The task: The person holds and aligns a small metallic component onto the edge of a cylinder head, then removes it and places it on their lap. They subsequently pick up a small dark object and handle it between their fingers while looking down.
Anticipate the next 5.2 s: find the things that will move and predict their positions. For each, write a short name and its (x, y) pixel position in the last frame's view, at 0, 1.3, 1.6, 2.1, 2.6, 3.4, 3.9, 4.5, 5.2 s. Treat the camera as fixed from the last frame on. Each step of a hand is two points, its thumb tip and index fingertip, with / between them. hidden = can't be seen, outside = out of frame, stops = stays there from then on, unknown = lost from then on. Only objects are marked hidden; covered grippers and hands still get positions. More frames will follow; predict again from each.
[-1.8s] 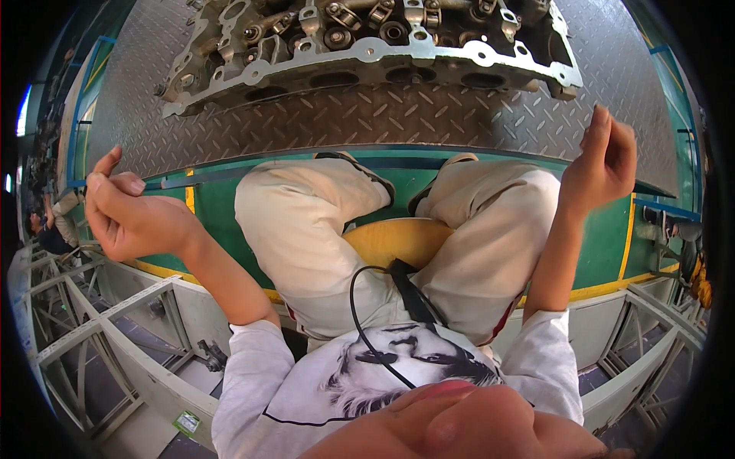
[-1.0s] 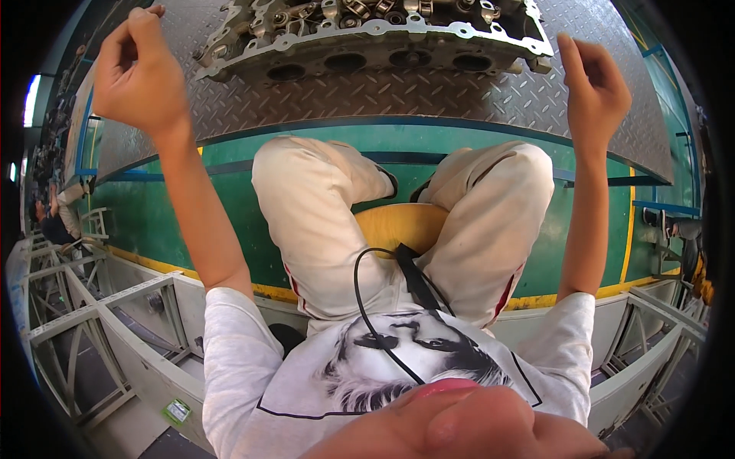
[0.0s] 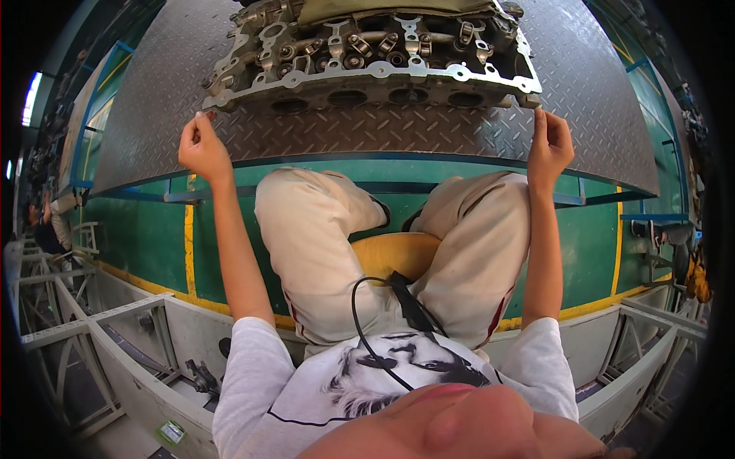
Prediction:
left hand: (201, 114)/(207, 113) (216, 118)/(225, 118) (210, 122)/(220, 120) unknown
right hand: (540, 113)/(539, 115) (539, 104)/(534, 104) (542, 108)/(536, 109) (540, 123)/(535, 126) (540, 129)/(534, 132) (546, 128)/(543, 131) (542, 113)/(539, 113) (541, 108)/(540, 106) (532, 114)/(532, 116)

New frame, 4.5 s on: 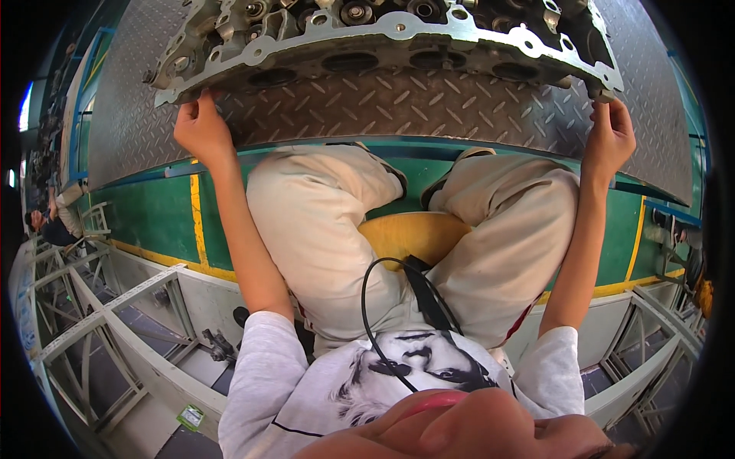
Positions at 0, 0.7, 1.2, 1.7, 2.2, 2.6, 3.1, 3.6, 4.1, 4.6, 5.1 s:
left hand: (202, 90)/(209, 91) (207, 105)/(215, 108) (218, 137)/(219, 146) (209, 117)/(208, 123) (206, 95)/(207, 102) (193, 118)/(195, 127) (198, 116)/(200, 123) (193, 113)/(196, 118) (214, 116)/(212, 123) (196, 124)/(197, 132) (209, 114)/(211, 121)
right hand: (601, 95)/(599, 92) (590, 100)/(587, 101) (580, 121)/(580, 129) (591, 110)/(589, 117) (590, 80)/(591, 82) (603, 105)/(600, 112) (595, 99)/(593, 106) (595, 95)/(591, 99) (576, 106)/(576, 115) (595, 111)/(595, 121) (606, 112)/(603, 120)

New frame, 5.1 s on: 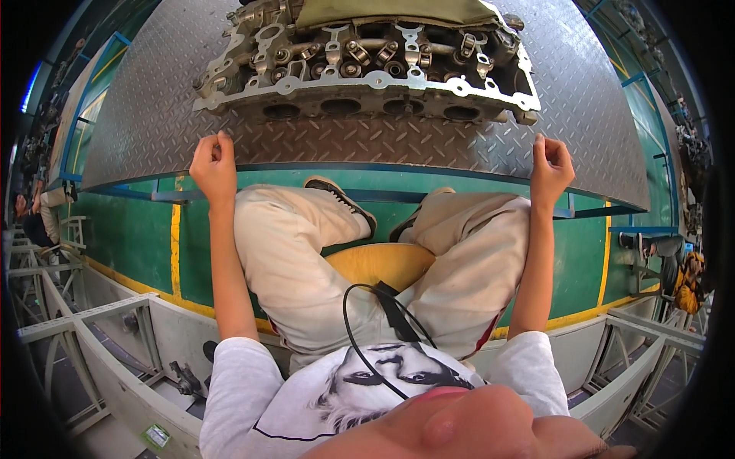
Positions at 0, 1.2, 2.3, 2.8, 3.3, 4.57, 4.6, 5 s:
left hand: (223, 133)/(222, 139) (195, 170)/(202, 169) (293, 291)/(296, 292) (198, 226)/(212, 225) (196, 178)/(209, 178) (220, 134)/(228, 137) (221, 136)/(228, 139) (266, 192)/(271, 198)
right hand: (542, 137)/(541, 144) (548, 148)/(546, 158) (496, 254)/(499, 261) (577, 191)/(572, 196) (562, 155)/(560, 159) (542, 135)/(543, 141) (541, 135)/(542, 142) (527, 166)/(530, 176)

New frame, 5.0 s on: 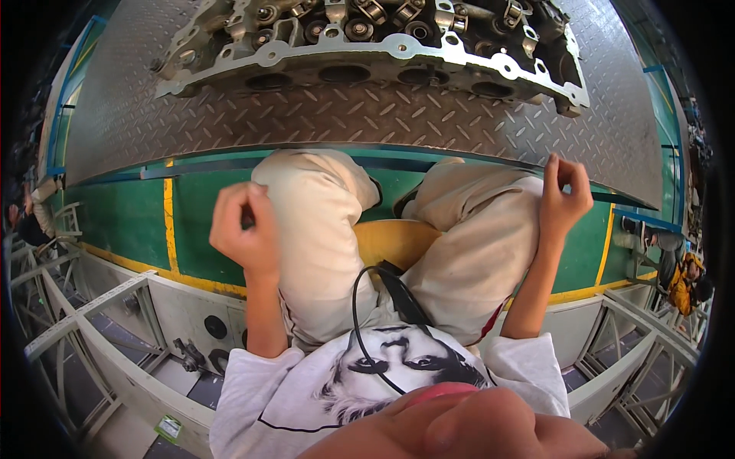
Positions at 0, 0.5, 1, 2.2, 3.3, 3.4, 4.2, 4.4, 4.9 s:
small thin metal pin: hidden (460, 242) (408, 239) (419, 236) (416, 236) (410, 237) (415, 224) (410, 226) (419, 218)
left hand: (254, 184)/(260, 190) (380, 239)/(376, 246) (396, 240)/(390, 242) (403, 240)/(396, 239) (412, 248)/(406, 242) (416, 252)/(408, 247) (430, 244)/(428, 241) (423, 247)/(418, 239) (434, 234)/(436, 236)
right hand: (555, 156)/(556, 167) (453, 227)/(459, 233) (420, 236)/(429, 238) (435, 225)/(438, 224) (415, 222)/(415, 225) (423, 223)/(424, 227) (431, 218)/(434, 222) stops

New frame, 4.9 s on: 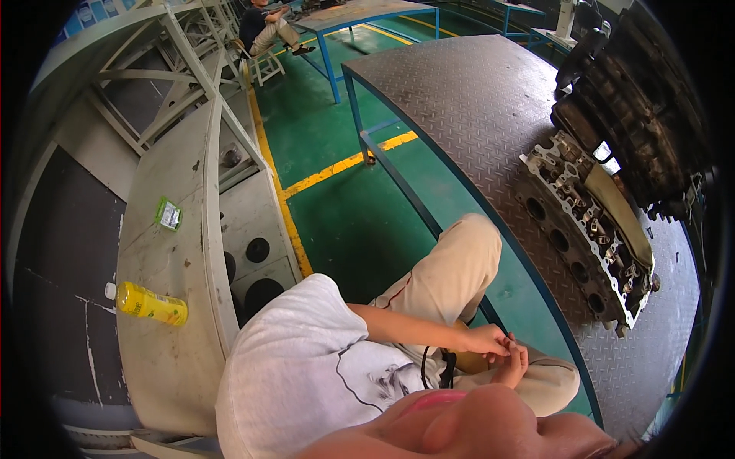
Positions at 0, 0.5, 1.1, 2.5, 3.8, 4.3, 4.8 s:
left hand: (507, 354)/(503, 358) (494, 353)/(487, 355) (483, 342)/(482, 343) (471, 285)/(471, 292) (495, 193)/(494, 199) (507, 173)/(508, 177) (500, 174)/(503, 176)
right hand: (514, 344)/(510, 349) (512, 344)/(509, 348) (511, 351)/(509, 353) (578, 384)/(572, 382) (609, 368)/(604, 369) (619, 348)/(616, 346) (620, 346)/(619, 341)

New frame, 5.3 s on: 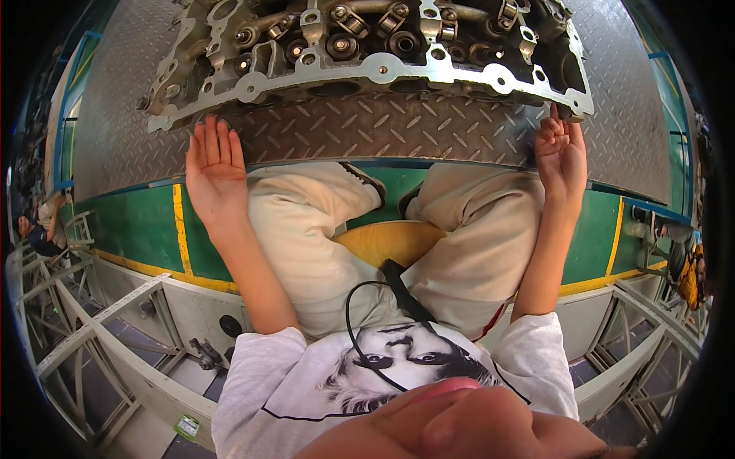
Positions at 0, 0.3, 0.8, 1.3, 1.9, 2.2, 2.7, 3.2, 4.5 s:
left hand: (194, 141)/(203, 129) (183, 147)/(192, 137) (177, 157)/(190, 152) (183, 150)/(194, 139) (185, 146)/(199, 140) (174, 149)/(188, 137) (161, 169)/(174, 154) (168, 159)/(183, 148) (169, 170)/(184, 165)
right hand: (564, 119)/(561, 102) (572, 120)/(564, 109) (582, 128)/(576, 127) (577, 125)/(569, 120) (574, 121)/(570, 122) (584, 117)/(581, 124) (603, 132)/(599, 130) (602, 139)/(598, 135) (587, 127)/(583, 131)

